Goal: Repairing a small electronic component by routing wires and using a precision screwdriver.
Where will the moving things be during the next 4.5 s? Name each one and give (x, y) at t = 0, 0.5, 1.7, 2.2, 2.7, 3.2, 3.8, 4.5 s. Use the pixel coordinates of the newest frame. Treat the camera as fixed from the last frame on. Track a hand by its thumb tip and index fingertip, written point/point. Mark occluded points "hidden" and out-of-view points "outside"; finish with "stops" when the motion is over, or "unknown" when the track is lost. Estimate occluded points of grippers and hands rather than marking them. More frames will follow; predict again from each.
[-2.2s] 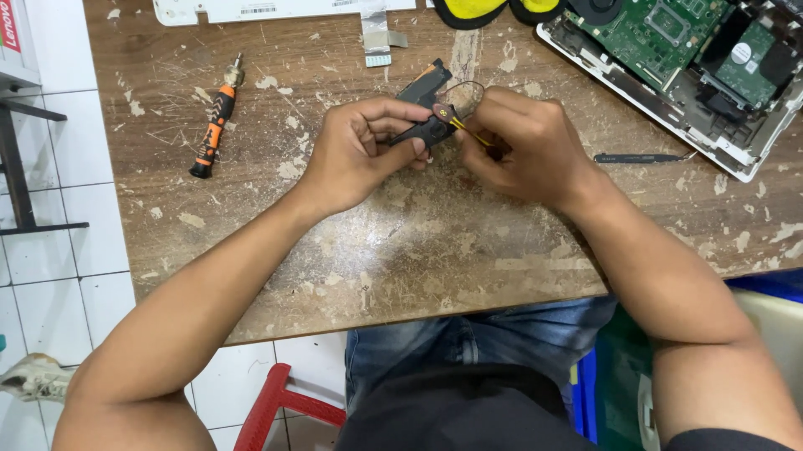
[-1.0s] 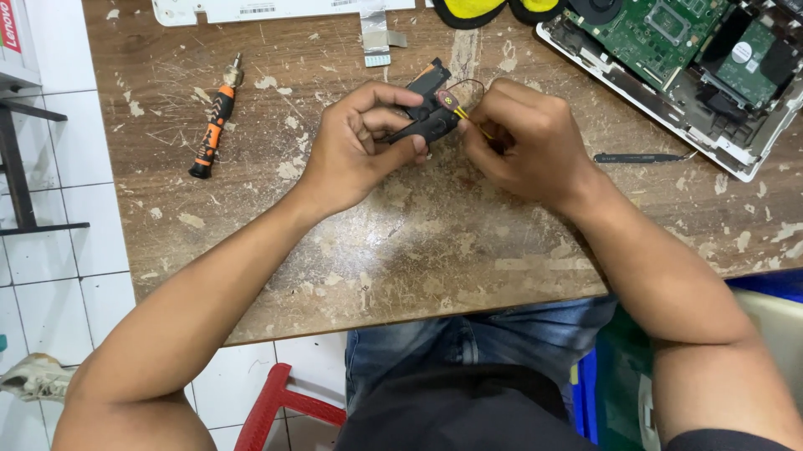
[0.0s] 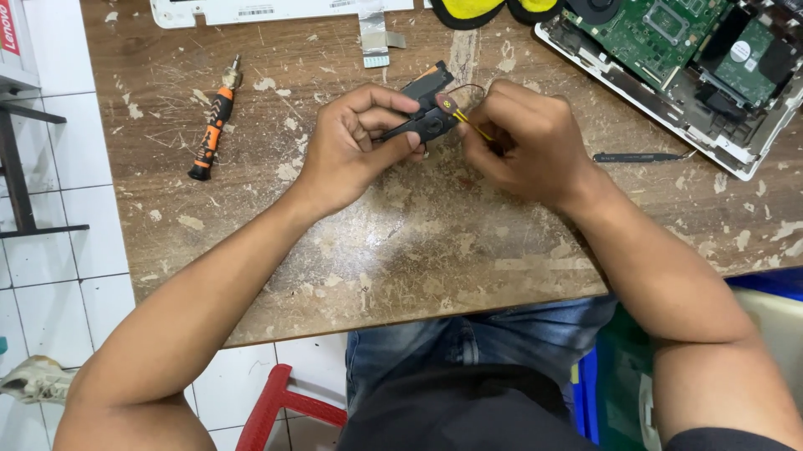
small yellow-handled brush: (487, 137) (484, 146) (478, 161) (480, 166) (488, 152) (476, 147) stops
left hand: (420, 139)/(416, 112) (418, 136)/(416, 114) (423, 150)/(426, 122) (420, 148)/(407, 121) (414, 140)/(407, 134) (413, 142)/(418, 126) (404, 143)/(420, 143) (408, 142)/(423, 143)
right hand: (463, 125)/(479, 138) (463, 137)/(483, 150) (448, 147)/(461, 157) (448, 155)/(467, 159) (466, 145)/(460, 153) (458, 150)/(456, 145) (459, 152)/(458, 157) (454, 156)/(453, 163)

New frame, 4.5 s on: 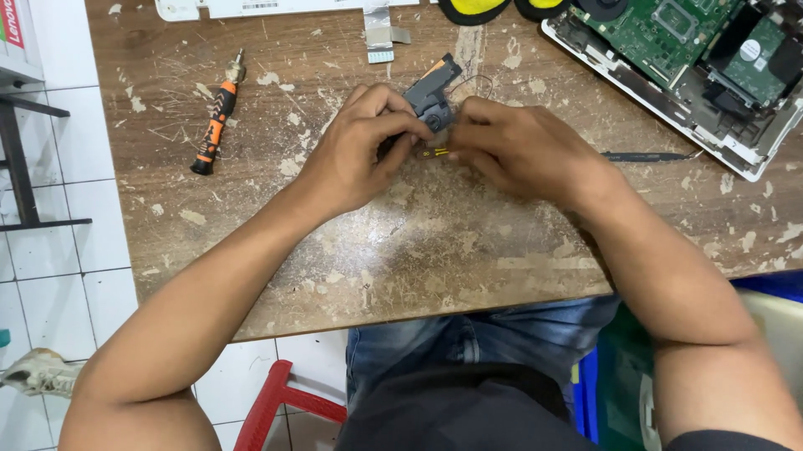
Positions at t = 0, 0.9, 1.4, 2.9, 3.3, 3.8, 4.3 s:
long black laptop speaker: (418, 125) (420, 129) (419, 129) (425, 144) (423, 136) stops
left hand: (411, 138)/(426, 139) (413, 139)/(425, 140) (412, 139)/(427, 131) (424, 163)/(439, 128) (418, 154)/(434, 128) stops
right hand: (458, 152)/(456, 160) (454, 162)/(458, 169) (458, 151)/(463, 148) (464, 159)/(470, 154) (460, 152)/(469, 147) (455, 158)/(475, 156) (449, 165)/(463, 163)

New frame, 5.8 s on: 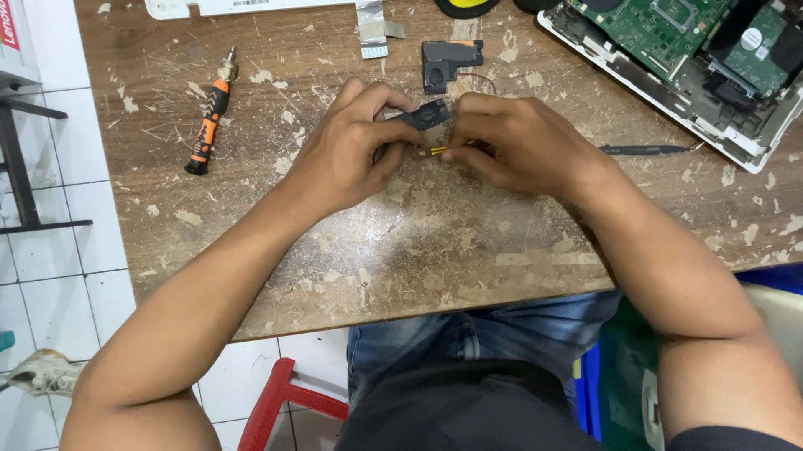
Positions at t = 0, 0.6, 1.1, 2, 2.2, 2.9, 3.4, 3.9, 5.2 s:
small yellow-handled brush: (473, 143) (475, 141) (475, 140) (475, 142) (475, 141) (475, 141) (474, 147) (470, 148) (495, 141)
left hand: (407, 145)/(424, 141) (407, 145)/(424, 139) (406, 145)/(423, 138) (399, 146)/(416, 146) (398, 145)/(414, 146) (398, 144)/(412, 146) (401, 144)/(415, 146) (400, 146)/(413, 148) (400, 134)/(409, 102)
right hand: (444, 160)/(461, 157) (447, 157)/(464, 156) (448, 154)/(463, 151) (454, 151)/(463, 154) (457, 150)/(466, 154) (459, 151)/(465, 155) (455, 157)/(459, 160) (449, 157)/(458, 160) (475, 158)/(482, 148)

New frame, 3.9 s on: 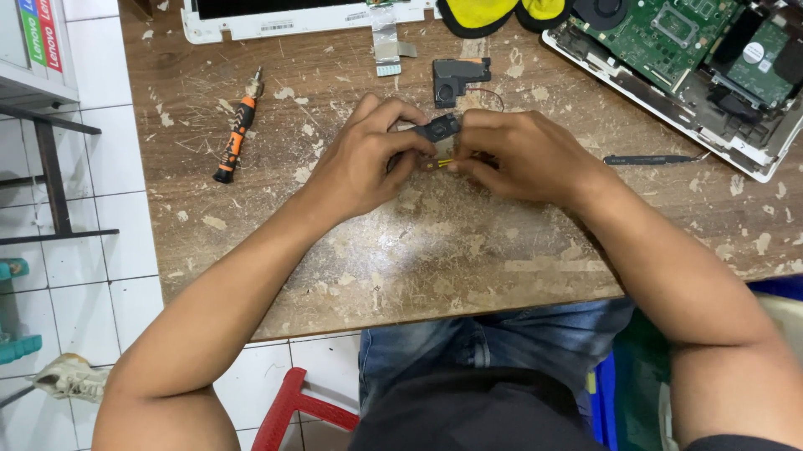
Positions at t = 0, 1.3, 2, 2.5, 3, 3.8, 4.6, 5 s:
long black laptop speaker: (430, 132) (422, 142) (425, 163) (433, 165) stops
small yellow-handled brush: (478, 158) (503, 151) (502, 144) (500, 132) (497, 122) (489, 115) (485, 124) (491, 120)
left hand: (411, 156)/(424, 158) (412, 145)/(421, 115) (422, 155)/(431, 117) (443, 176)/(423, 149) (417, 173)/(439, 148) (422, 172)/(437, 158) (429, 175)/(434, 168) (433, 177)/(437, 169)
right hand: (459, 166)/(466, 169) (484, 167)/(490, 158) (483, 158)/(481, 152) (476, 141)/(477, 136) (472, 131)/(474, 124) (457, 119)/(457, 121) (453, 130)/(453, 132) (457, 124)/(460, 124)

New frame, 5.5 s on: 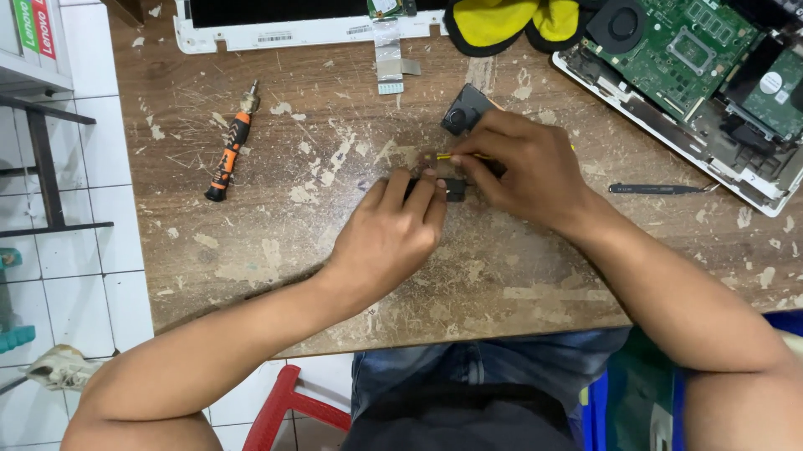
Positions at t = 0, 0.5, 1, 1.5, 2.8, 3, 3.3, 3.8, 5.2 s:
left hand: (424, 207)/(433, 197) (423, 207)/(434, 194) (430, 206)/(436, 196) (438, 214)/(438, 194) (447, 220)/(441, 191) (446, 219)/(441, 191) (447, 219)/(441, 192) (446, 220)/(439, 192) (440, 214)/(437, 195)

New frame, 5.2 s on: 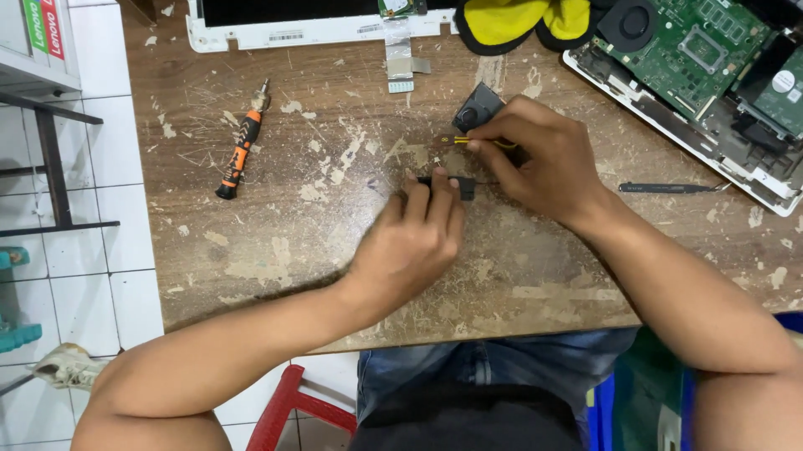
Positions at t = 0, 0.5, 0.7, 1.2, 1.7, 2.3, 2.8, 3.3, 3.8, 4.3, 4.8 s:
long black laptop speaker: (444, 188) (442, 188) (442, 185) (427, 158) (424, 158) (423, 165) (426, 171) (426, 170) (426, 170) (424, 178) (405, 148)
L-shaped black laptop speaker: (481, 108) (481, 108) (481, 108) (481, 108) (481, 108) (481, 108) (481, 108) (481, 108) (481, 108) (499, 101) (487, 138)
small yellow-handled brush: (504, 144) (509, 136) (510, 136) (512, 134) (505, 143) (480, 182) (483, 196) (486, 193) (490, 199) (545, 113) (529, 149)
left hand: (450, 212)/(447, 194) (439, 203)/(434, 159) (437, 201)/(438, 162) (417, 165)/(422, 166) (404, 174)/(426, 169) (414, 173)/(414, 169) (418, 177)/(414, 172) (418, 177)/(417, 173) (418, 177)/(414, 174) (436, 194)/(437, 158) (403, 161)/(428, 123)
right hand: (473, 144)/(471, 140) (478, 133)/(474, 129) (478, 131)/(474, 127) (479, 129)/(477, 124) (474, 139)/(470, 135) (454, 183)/(458, 186) (457, 202)/(467, 206) (459, 195)/(467, 198) (461, 208)/(466, 210) (501, 123)/(512, 95) (491, 152)/(493, 146)

